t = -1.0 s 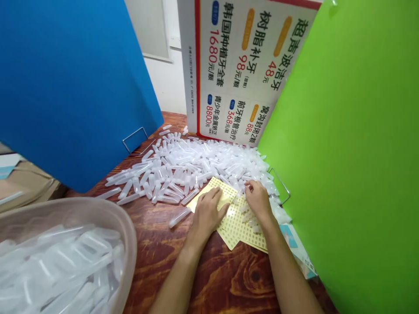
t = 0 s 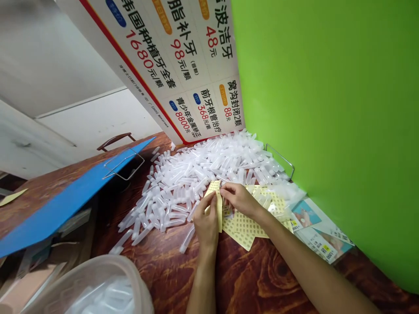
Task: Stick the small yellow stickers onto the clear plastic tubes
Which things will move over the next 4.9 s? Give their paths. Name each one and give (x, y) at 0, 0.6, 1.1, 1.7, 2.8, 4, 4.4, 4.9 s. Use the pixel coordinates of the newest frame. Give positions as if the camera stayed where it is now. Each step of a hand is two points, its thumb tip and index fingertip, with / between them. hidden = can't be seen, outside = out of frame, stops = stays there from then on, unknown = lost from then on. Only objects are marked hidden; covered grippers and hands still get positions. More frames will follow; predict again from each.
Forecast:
yellow sticker sheet: (215, 201) (210, 203) (209, 204) (207, 205) (209, 204) (209, 205) (211, 204) (213, 206)
left hand: (216, 198)/(216, 193) (222, 201)/(223, 196) (221, 200)/(222, 198) stops
right hand: (220, 192)/(220, 197) (220, 197)/(223, 201) (220, 197)/(224, 196) (218, 197)/(223, 197) (219, 198)/(223, 198) (220, 199)/(222, 200) (221, 194)/(223, 194) (233, 198)/(238, 199)

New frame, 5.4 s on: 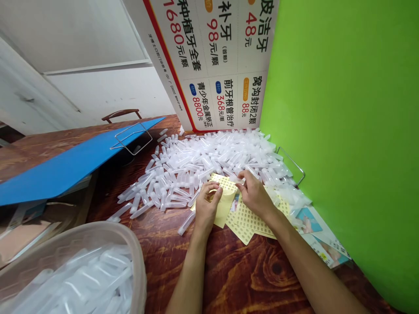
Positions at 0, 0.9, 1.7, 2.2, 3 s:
clear plastic tube: (240, 181) (229, 189) stops
right hand: (238, 183)/(236, 180) (236, 192)/(225, 190) stops

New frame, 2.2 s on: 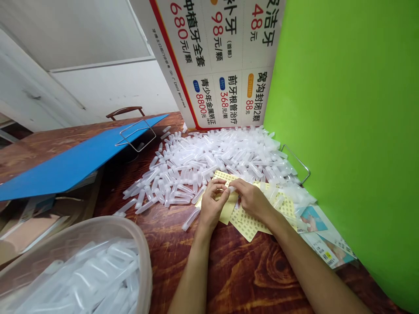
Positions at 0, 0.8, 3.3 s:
left hand: (229, 189)/(228, 192) (227, 186)/(225, 186) (264, 244)/(265, 226)
right hand: (240, 192)/(227, 190) (238, 190)/(227, 187) (187, 206)/(174, 204)

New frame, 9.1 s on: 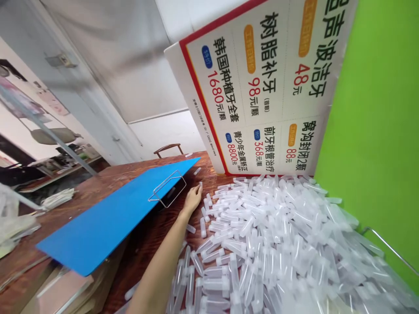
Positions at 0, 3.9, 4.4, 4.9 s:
blue divider board: (118, 212) (57, 170) (36, 175) (36, 175)
left hand: (203, 186)/(204, 188) (117, 310)/(130, 275) unknown

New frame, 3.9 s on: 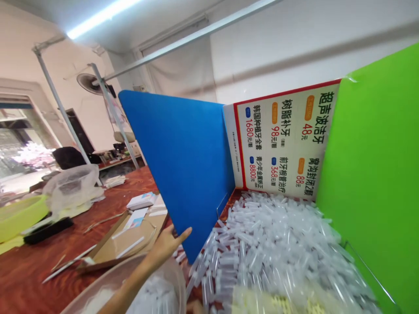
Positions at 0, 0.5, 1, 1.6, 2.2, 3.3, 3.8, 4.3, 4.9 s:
blue divider board: (187, 161) (194, 218) stops
yellow sticker sheet: (252, 303) (252, 303) (252, 303) (258, 302) (260, 307) outside outside stops

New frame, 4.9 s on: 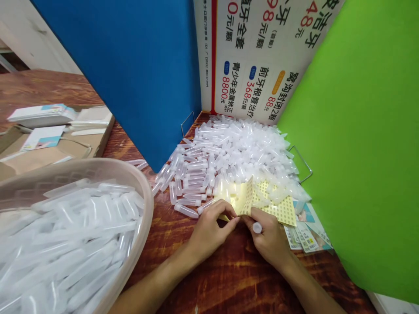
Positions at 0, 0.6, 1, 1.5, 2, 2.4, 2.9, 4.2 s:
clear plastic tube: (257, 229) (258, 228) (257, 226) (261, 221) (256, 222) (251, 222) stops
left hand: (238, 217)/(236, 221) (236, 216)/(235, 220) (236, 217)/(235, 218) (238, 217)/(236, 221) (247, 227)/(242, 234) (247, 222)/(244, 229) (247, 221)/(242, 226) (248, 224)/(244, 223)
right hand: (244, 215)/(254, 232) (244, 215)/(253, 232) (245, 215)/(254, 231) (246, 210)/(251, 218) (252, 216)/(248, 221) (242, 218)/(241, 223) (242, 218)/(239, 222) (242, 215)/(240, 220)

